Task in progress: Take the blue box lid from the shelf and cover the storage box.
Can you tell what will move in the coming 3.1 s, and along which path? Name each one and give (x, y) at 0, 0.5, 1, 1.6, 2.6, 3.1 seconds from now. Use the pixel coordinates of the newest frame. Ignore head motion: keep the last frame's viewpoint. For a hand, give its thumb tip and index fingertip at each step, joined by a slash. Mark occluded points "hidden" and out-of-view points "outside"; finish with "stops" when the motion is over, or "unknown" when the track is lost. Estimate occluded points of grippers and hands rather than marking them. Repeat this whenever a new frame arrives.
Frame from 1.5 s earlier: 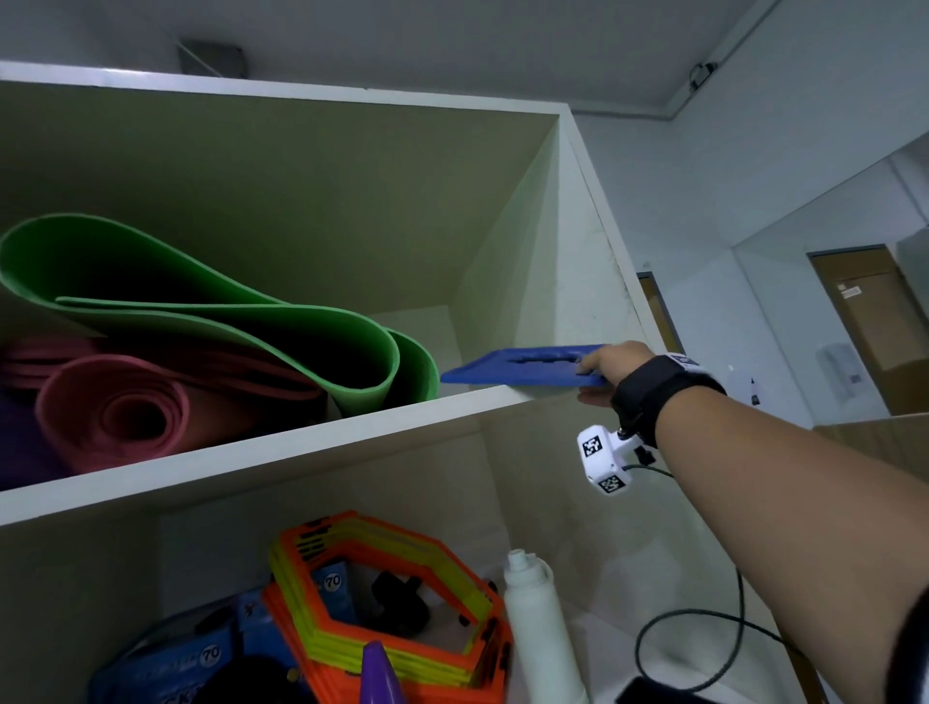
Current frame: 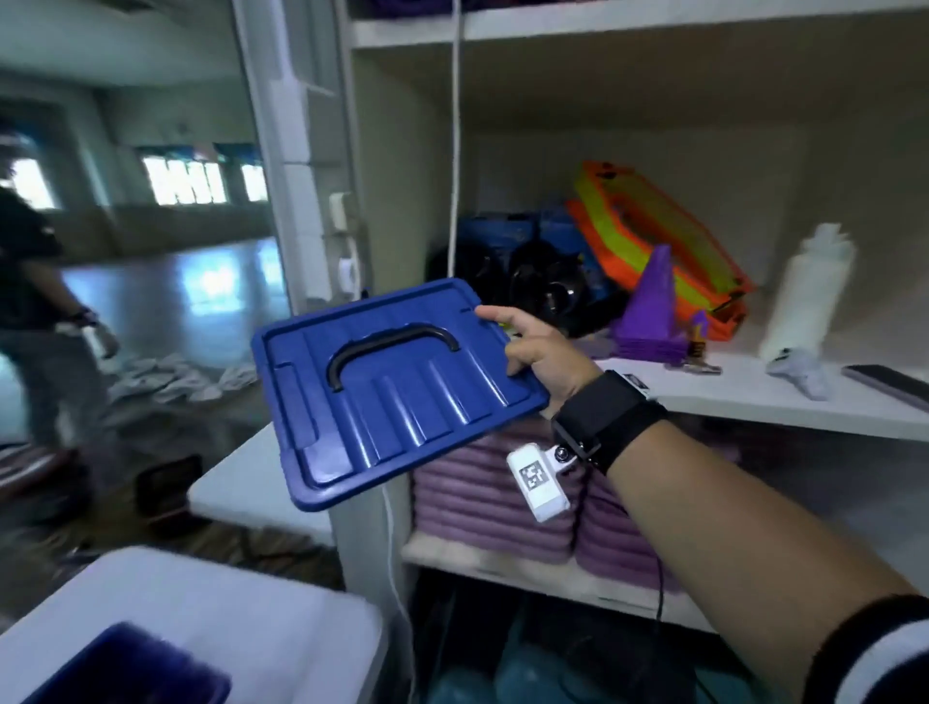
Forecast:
blue box lid with black handle: (398, 389) (146, 638) outside outside outside outside
right hand: (509, 370)/(477, 318) (259, 557)/(208, 522) (160, 672)/(96, 657) (150, 690)/(123, 662) (179, 666)/(169, 650) (160, 696)/(154, 682)

